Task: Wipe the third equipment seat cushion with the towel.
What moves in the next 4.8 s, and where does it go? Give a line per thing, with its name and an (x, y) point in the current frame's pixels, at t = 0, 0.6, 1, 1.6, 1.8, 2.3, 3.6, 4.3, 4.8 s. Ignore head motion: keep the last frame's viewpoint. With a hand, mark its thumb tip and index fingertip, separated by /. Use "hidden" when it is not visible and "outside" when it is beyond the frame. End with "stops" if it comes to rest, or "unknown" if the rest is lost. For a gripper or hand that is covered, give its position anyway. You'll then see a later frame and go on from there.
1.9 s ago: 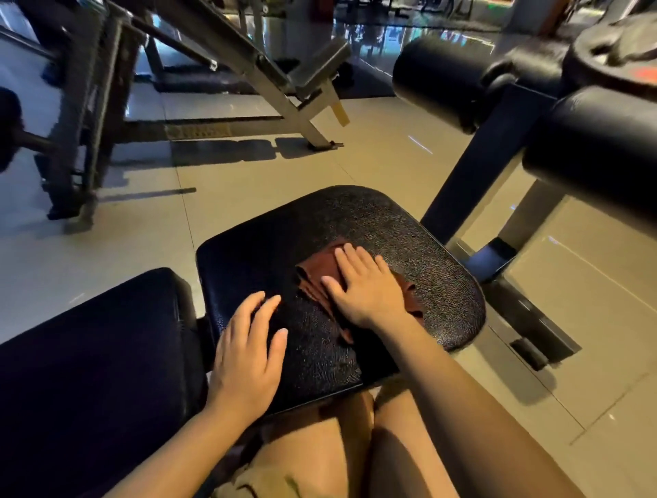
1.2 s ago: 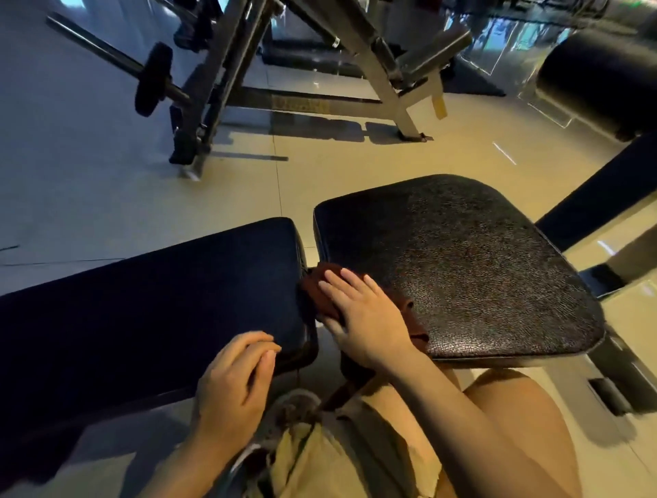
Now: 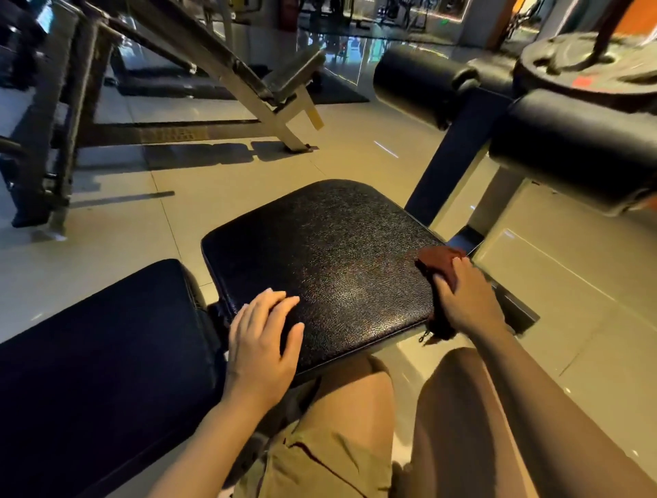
reddish-brown towel: (443, 282) (378, 240) (392, 277) (345, 188) (366, 202) (397, 310) (424, 298) (559, 282) (516, 286)
left hand: (297, 322)/(295, 299) (291, 313)/(288, 290) (292, 316)/(282, 295) (307, 317)/(282, 295) (304, 316)/(280, 295) (326, 375)/(289, 360) (363, 309)/(344, 293) (561, 238)/(540, 225) (495, 245)/(493, 238)
right hand: (432, 272)/(444, 272) (338, 240)/(353, 214) (359, 288)/(345, 258) (340, 198)/(346, 188) (333, 211)/(337, 195) (386, 351)/(339, 309) (407, 333)/(385, 309) (548, 253)/(546, 234) (512, 245)/(503, 240)

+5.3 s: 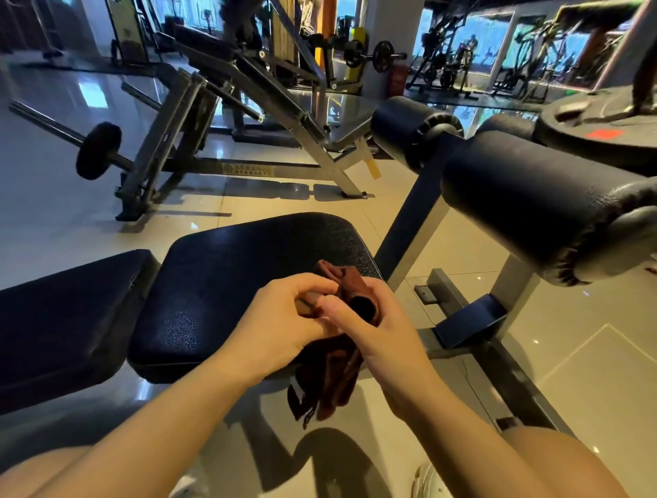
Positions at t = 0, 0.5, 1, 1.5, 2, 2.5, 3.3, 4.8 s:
reddish-brown towel: (334, 344) (345, 333) (326, 336) (329, 328) (353, 338) (419, 470) (517, 303) (523, 170)
left hand: (340, 320)/(347, 284) (337, 310)/(343, 272) (314, 300)/(328, 286) (264, 280)/(265, 274) (266, 312)/(261, 307) (452, 374)/(465, 370) (574, 159)/(603, 143) (525, 165)/(533, 135)
right hand: (332, 298)/(338, 274) (375, 259)/(344, 276) (359, 273)/(352, 271) (400, 257)/(387, 277) (452, 275)/(450, 280) (445, 295)/(427, 285) (569, 230)/(598, 217) (638, 186)/(615, 167)

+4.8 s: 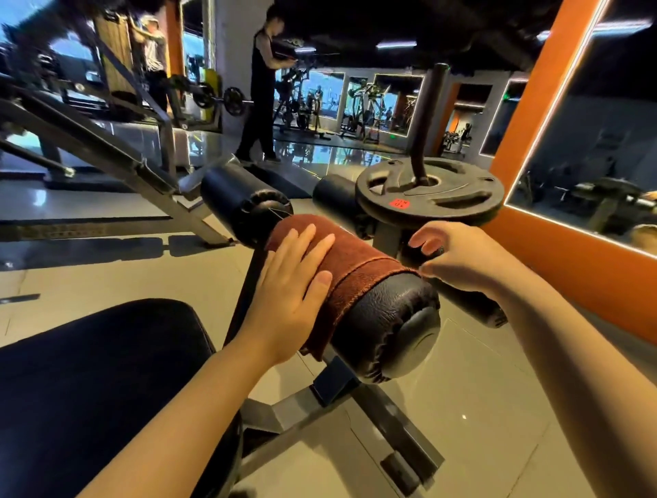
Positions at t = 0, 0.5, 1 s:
reddish-brown towel: (328, 272) (335, 289) (334, 241)
left hand: (326, 271)/(333, 233) (329, 236)/(342, 215) (337, 246)/(340, 228)
right hand: (423, 267)/(406, 249) (331, 263)/(316, 229) (338, 245)/(330, 226)

